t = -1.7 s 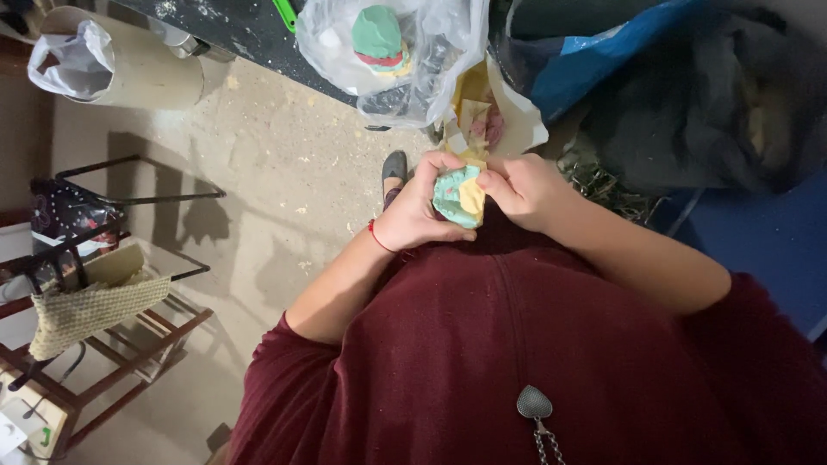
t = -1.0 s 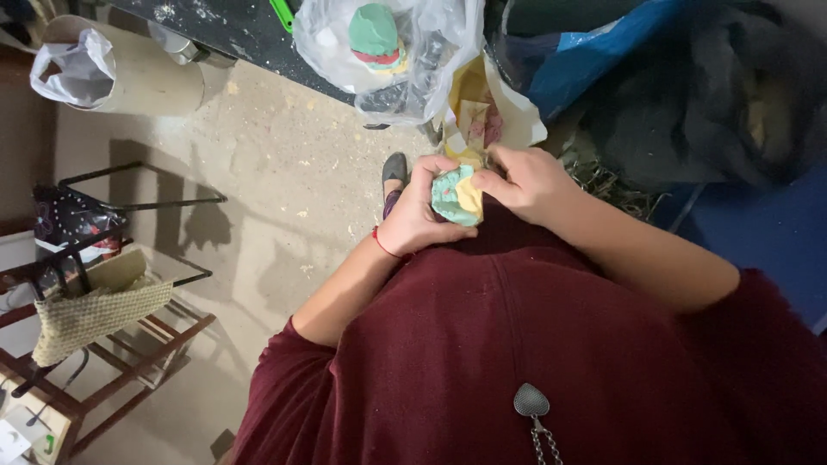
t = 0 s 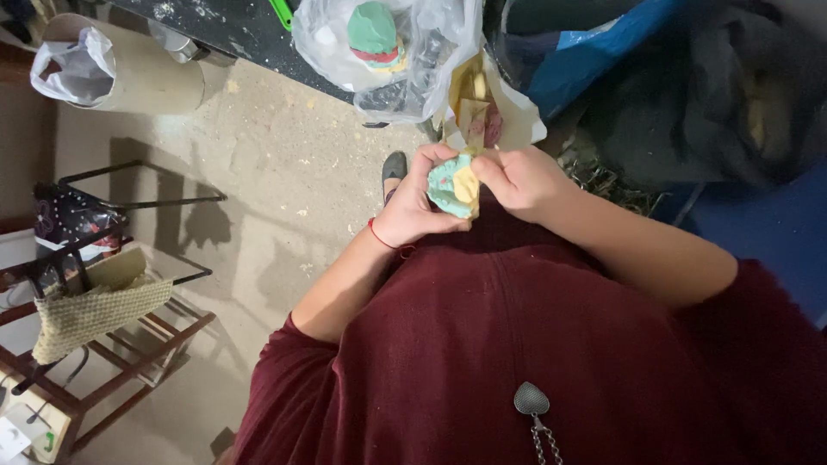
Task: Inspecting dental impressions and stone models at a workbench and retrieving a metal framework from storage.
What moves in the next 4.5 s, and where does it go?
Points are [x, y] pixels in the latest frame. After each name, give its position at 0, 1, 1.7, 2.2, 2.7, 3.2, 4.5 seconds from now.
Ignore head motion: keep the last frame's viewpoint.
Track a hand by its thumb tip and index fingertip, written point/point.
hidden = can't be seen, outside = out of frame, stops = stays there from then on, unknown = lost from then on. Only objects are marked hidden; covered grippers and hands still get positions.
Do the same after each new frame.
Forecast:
green and yellow dental model: [454, 187] [457, 168] [459, 163] [446, 151] [459, 173] [447, 176] [467, 184]
yellow utility knife: hidden [496, 181] [497, 182] [482, 157] hidden hidden hidden
left hand: [462, 222]/[447, 152] [477, 209]/[464, 128] [477, 205]/[454, 121] [475, 182]/[430, 122] [478, 209]/[445, 129] [474, 199]/[434, 144] [493, 226]/[479, 146]
right hand: [471, 156]/[495, 184] [468, 202]/[491, 170] [476, 193]/[491, 169] [479, 164]/[497, 177] [491, 182]/[488, 166] [473, 167]/[482, 182] [486, 178]/[492, 166]

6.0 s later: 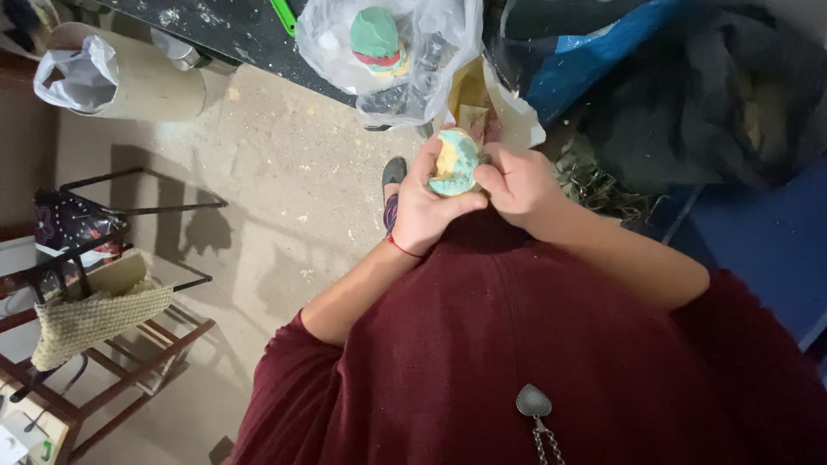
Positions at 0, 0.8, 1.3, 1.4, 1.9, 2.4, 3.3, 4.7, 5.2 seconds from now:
yellow utility knife: hidden hidden [495, 183] [494, 180] [489, 166] [484, 153] hidden hidden [490, 156]
left hand: [490, 207]/[449, 130] [450, 167]/[452, 136] [460, 168]/[462, 132] [461, 167]/[464, 136] [437, 152]/[428, 131] [437, 159]/[426, 137] [466, 181]/[440, 128] [468, 175]/[430, 129] [462, 183]/[431, 113]
right hand: [474, 160]/[492, 174] [477, 175]/[499, 183] [468, 232]/[484, 153] [469, 218]/[487, 159] [457, 175]/[481, 163] [456, 171]/[491, 162] [467, 158]/[489, 165] [469, 157]/[487, 167] [463, 171]/[491, 151]

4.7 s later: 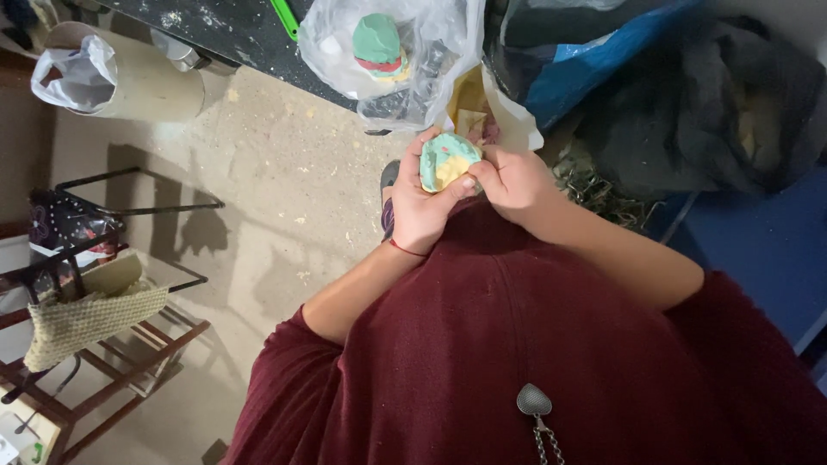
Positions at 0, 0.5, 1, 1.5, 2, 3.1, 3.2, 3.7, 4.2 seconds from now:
green and yellow dental model: [448, 161] [446, 153] [450, 149] [438, 130] [419, 151] outside outside outside outside
yellow utility knife: hidden [490, 160] [502, 161] [513, 162] [521, 162] [186, 220] [105, 237] outside outside
left hand: [468, 178]/[430, 133] [463, 186]/[433, 117] [467, 174]/[437, 115] [456, 155]/[413, 94] [436, 184]/[397, 101] outside outside outside outside
right hand: [469, 160]/[487, 171] [464, 174]/[491, 155] [476, 145]/[486, 170] [521, 134]/[526, 141] [536, 179]/[523, 147] [179, 239]/[185, 226] [104, 263]/[107, 254] outside outside

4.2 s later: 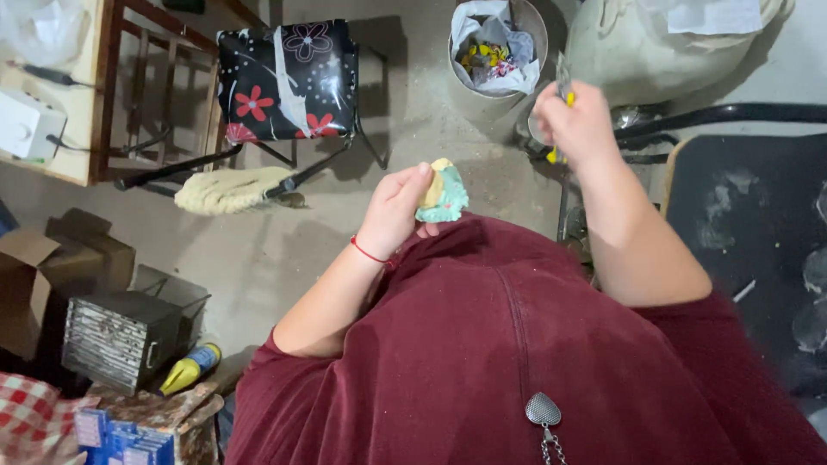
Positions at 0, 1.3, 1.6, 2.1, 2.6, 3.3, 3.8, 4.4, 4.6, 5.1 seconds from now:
green and yellow dental model: [442, 192] outside outside outside outside [664, 207] outside outside outside outside
yellow utility knife: [565, 106] outside outside outside hidden hidden hidden hidden hidden hidden
left hand: [429, 166]/[446, 202] outside outside outside outside [623, 121]/[625, 134] [631, 345]/[640, 337] outside outside outside
right hand: [539, 97]/[537, 108] outside outside outside outside [612, 205]/[704, 222] [521, 463]/outside outside outside outside

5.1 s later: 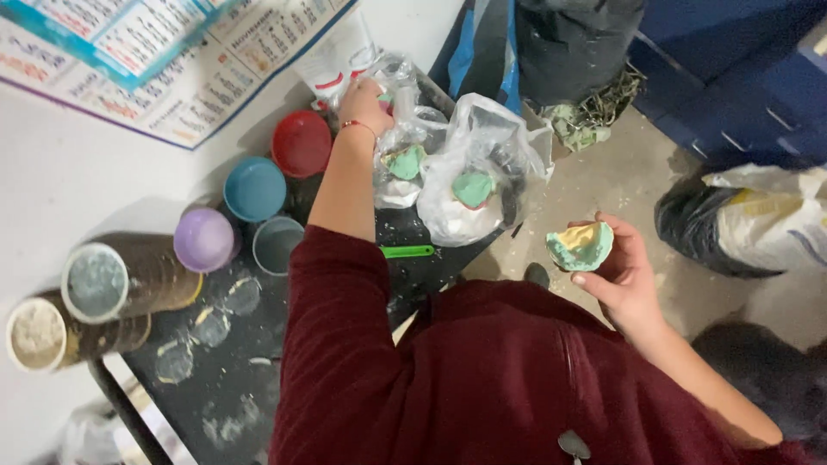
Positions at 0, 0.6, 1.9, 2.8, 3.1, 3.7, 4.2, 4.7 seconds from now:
green and yellow dental model: [579, 245] [613, 198] [620, 226] [616, 222] [615, 220] [609, 233] [612, 233] [623, 234]
green dental model with red wax: [385, 99] [405, 125] [671, 236] [641, 239] [645, 240] [649, 248] [646, 241] [656, 248]
left hand: [391, 113]/[379, 93] [386, 113]/[377, 115] [579, 234]/[606, 198] [591, 236]/[611, 177] [594, 238]/[616, 183] [596, 233]/[623, 185] [594, 230]/[612, 183] [600, 239]/[622, 194]
right hand: [574, 279]/[600, 223] [610, 230]/[627, 167] [589, 267]/[627, 194] [619, 241]/[616, 196] [617, 235]/[615, 194] [638, 230]/[608, 215] [643, 227]/[608, 214] [650, 238]/[614, 206]

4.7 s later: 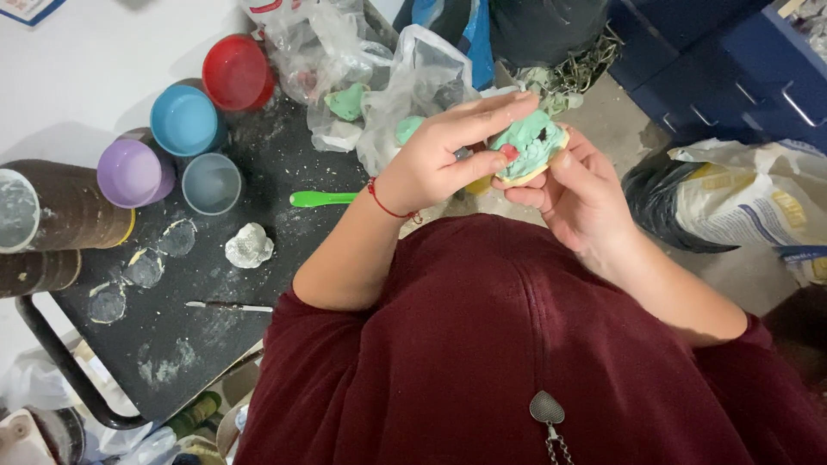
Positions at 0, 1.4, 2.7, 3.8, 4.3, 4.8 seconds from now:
green and yellow dental model: [535, 158] [549, 179] [312, 65] [325, 49] stops
green dental model with red wax: [523, 136] [534, 153] [310, 49] [321, 35] stops
left hand: [508, 158]/[528, 107] [526, 176]/[528, 125] [302, 74]/[300, 32] [297, 57]/[310, 43] [316, 80]/[311, 65] [452, 139]/[470, 148]
right hand: [555, 157]/[532, 131] [517, 216]/[587, 123] [558, 189]/[585, 124] [557, 188]/[584, 136] [622, 186]/[631, 185] [721, 155]/[725, 140]

